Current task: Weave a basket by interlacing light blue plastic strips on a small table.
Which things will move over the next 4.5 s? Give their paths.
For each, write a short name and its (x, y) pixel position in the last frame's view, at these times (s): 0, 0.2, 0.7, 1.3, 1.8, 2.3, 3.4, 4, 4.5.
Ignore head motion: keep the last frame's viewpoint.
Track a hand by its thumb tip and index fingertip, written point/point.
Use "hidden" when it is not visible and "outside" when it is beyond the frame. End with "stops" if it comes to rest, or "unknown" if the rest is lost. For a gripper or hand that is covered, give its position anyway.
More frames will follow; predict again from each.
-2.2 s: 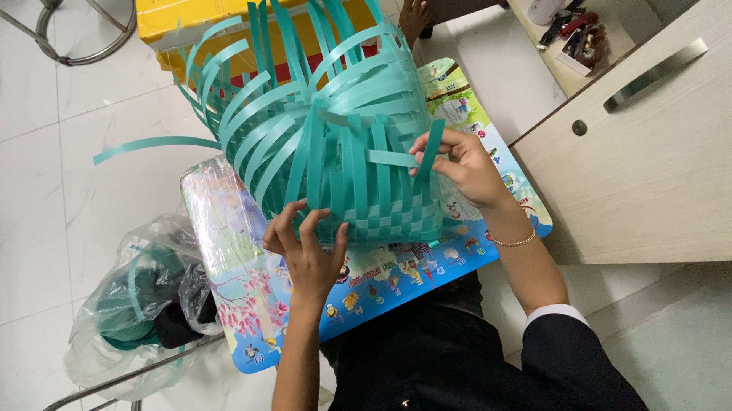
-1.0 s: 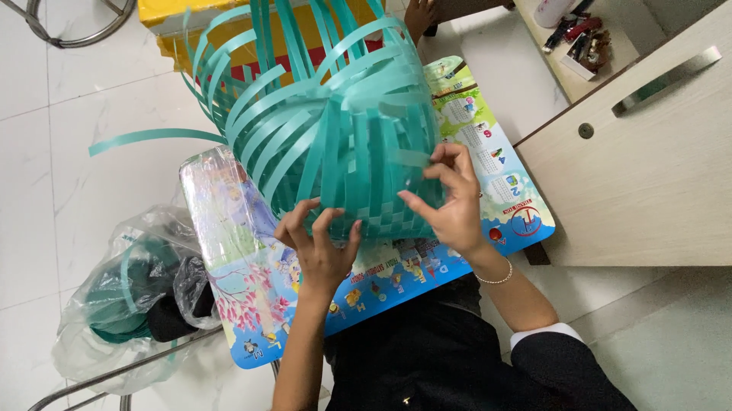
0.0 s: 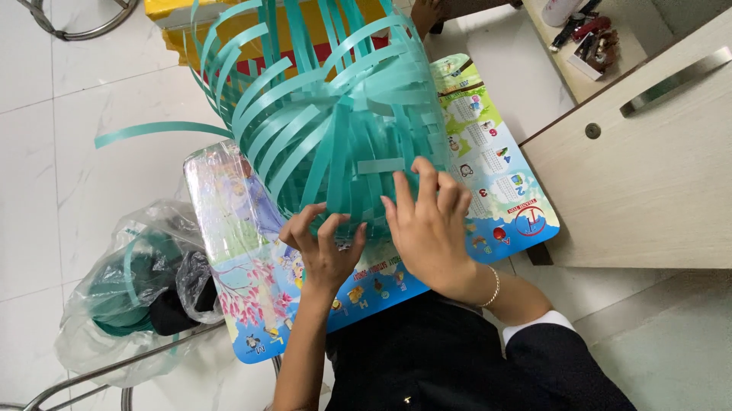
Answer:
left hand: (359, 219)/(344, 219) (358, 220)/(343, 220) (361, 216)/(344, 214) (364, 219)/(348, 219) (363, 215)/(346, 211) (365, 217)/(347, 215) (383, 210)/(391, 189) (394, 225)/(388, 219) (342, 259)/(315, 249)
right hand: (385, 193)/(398, 178) (379, 190)/(392, 179) (391, 200)/(398, 205) (371, 197)/(375, 190) (370, 201)/(383, 194) (433, 174)/(438, 144) (425, 215)/(448, 185) (421, 233)/(450, 217) (417, 263)/(453, 248)

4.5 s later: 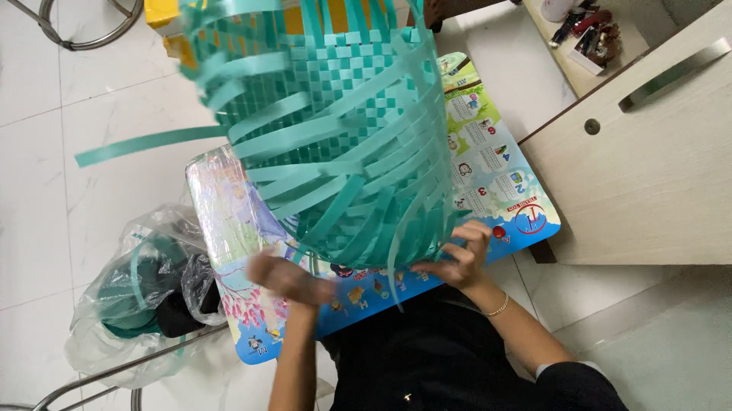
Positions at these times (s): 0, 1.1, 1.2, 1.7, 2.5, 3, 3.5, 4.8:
teal woven plastic basket: (337, 137) (343, 131) (343, 131) (340, 130) (334, 141) (336, 138) (337, 138) (336, 152)
left hand: (335, 263)/(308, 253) (320, 229)/(277, 180) (317, 227)/(274, 182) (385, 216)/(385, 183) (405, 195)/(392, 167) (412, 202)/(399, 175) (414, 205)/(401, 179) (419, 217)/(401, 192)
right hand: (412, 265)/(447, 250) (395, 234)/(406, 167) (391, 230)/(403, 163) (397, 220)/(407, 164) (425, 146)/(419, 136) (421, 151)/(414, 139) (418, 150)/(413, 148) (433, 146)/(437, 126)

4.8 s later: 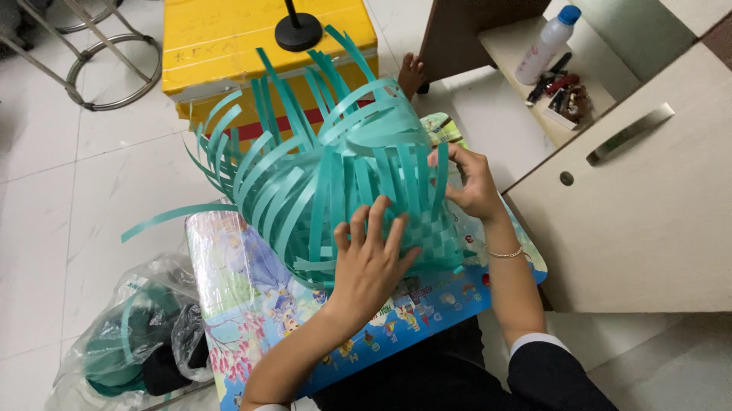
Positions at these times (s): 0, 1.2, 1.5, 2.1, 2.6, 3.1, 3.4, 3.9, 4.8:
left hand: (417, 247)/(399, 223) (390, 217)/(398, 204) (414, 202)/(401, 197) (415, 209)/(417, 213) (410, 200)/(411, 188) (386, 195)/(389, 197) (392, 188)/(391, 202) (411, 185)/(390, 180) (406, 181)/(411, 182)
right hand: (427, 183)/(431, 166) (411, 174)/(419, 174) (419, 176)/(432, 162) (411, 182)/(424, 155) (415, 199)/(402, 178) (404, 173)/(419, 166) (406, 179)/(422, 179) (435, 173)/(434, 181) (417, 175)/(428, 177)

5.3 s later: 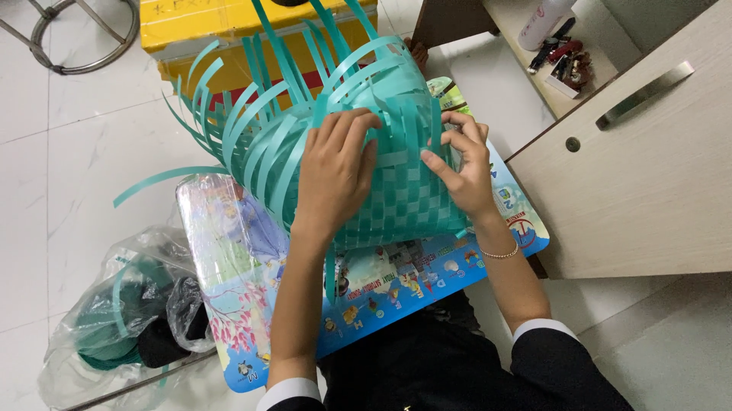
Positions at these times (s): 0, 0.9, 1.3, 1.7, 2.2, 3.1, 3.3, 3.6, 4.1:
left hand: (366, 138)/(381, 125) (387, 154)/(363, 96) (390, 168)/(388, 150) (396, 167)/(387, 160) (388, 156)/(376, 140) (388, 146)/(379, 137) (390, 145)/(381, 130) (382, 142)/(385, 121) (392, 148)/(392, 130)
right hand: (423, 152)/(431, 154) (391, 166)/(396, 145) (397, 167)/(397, 163) (397, 168)/(395, 158) (399, 171)/(402, 163) (403, 171)/(410, 166) (407, 179)/(411, 164) (428, 180)/(439, 144) (423, 192)/(445, 163)

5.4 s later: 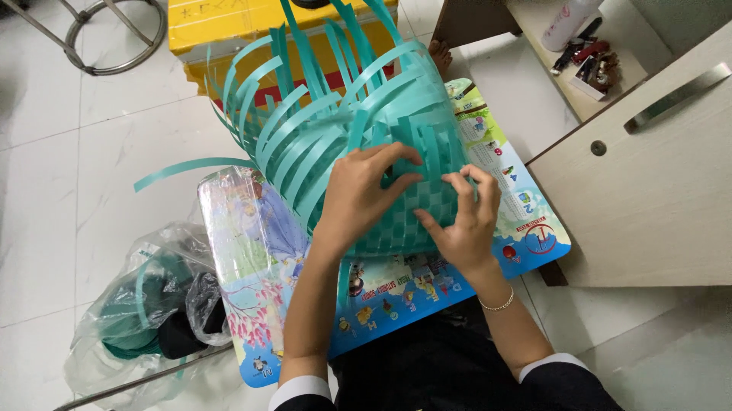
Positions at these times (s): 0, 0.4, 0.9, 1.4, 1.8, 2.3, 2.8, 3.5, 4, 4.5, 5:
teal woven plastic basket: (357, 148) (362, 149) (364, 149) (364, 151) (362, 152) (367, 149) (376, 152) stops
left hand: (414, 178)/(420, 161) (419, 182)/(421, 165) (425, 184)/(428, 167) (424, 186)/(430, 169) (419, 188)/(426, 162) (414, 183)/(422, 166) (404, 178)/(406, 156) (435, 207)/(444, 194) (445, 211)/(450, 195) (448, 213)/(453, 199) (447, 213)/(457, 200)
right hand: (418, 206)/(445, 179) (416, 216)/(447, 187) (419, 218)/(441, 187) (399, 225)/(427, 197) (395, 231)/(431, 200) (451, 207)/(478, 164) (424, 220)/(460, 186) (488, 194)/(481, 175) (465, 164)/(455, 159) (455, 169)/(455, 165) (468, 180)/(453, 125)

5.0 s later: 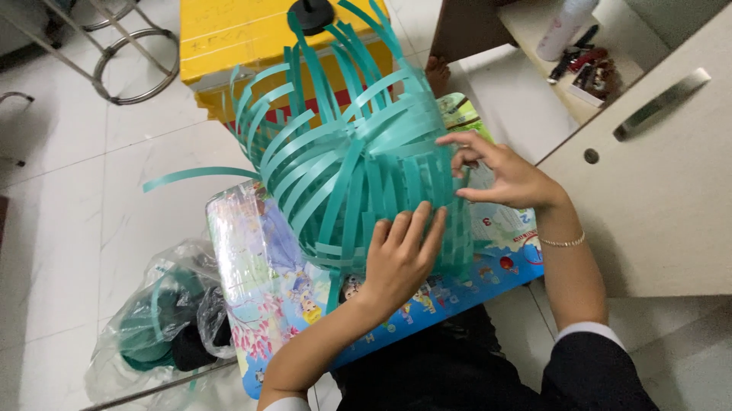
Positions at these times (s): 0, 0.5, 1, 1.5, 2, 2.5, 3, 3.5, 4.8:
left hand: (435, 227)/(443, 214) (433, 228)/(444, 213) (431, 215)/(438, 191) (424, 200)/(418, 186) (420, 198)/(410, 180) (437, 192)/(429, 186) (438, 198)/(436, 203) (439, 208)/(437, 210) (402, 199)/(405, 196)
right hand: (456, 194)/(439, 142) (489, 177)/(482, 178) (444, 205)/(442, 186) (446, 187)/(445, 194) (467, 178)/(456, 188) (475, 175)/(464, 185) (466, 168)/(460, 174) (474, 164)/(465, 174) (461, 185)/(453, 173)

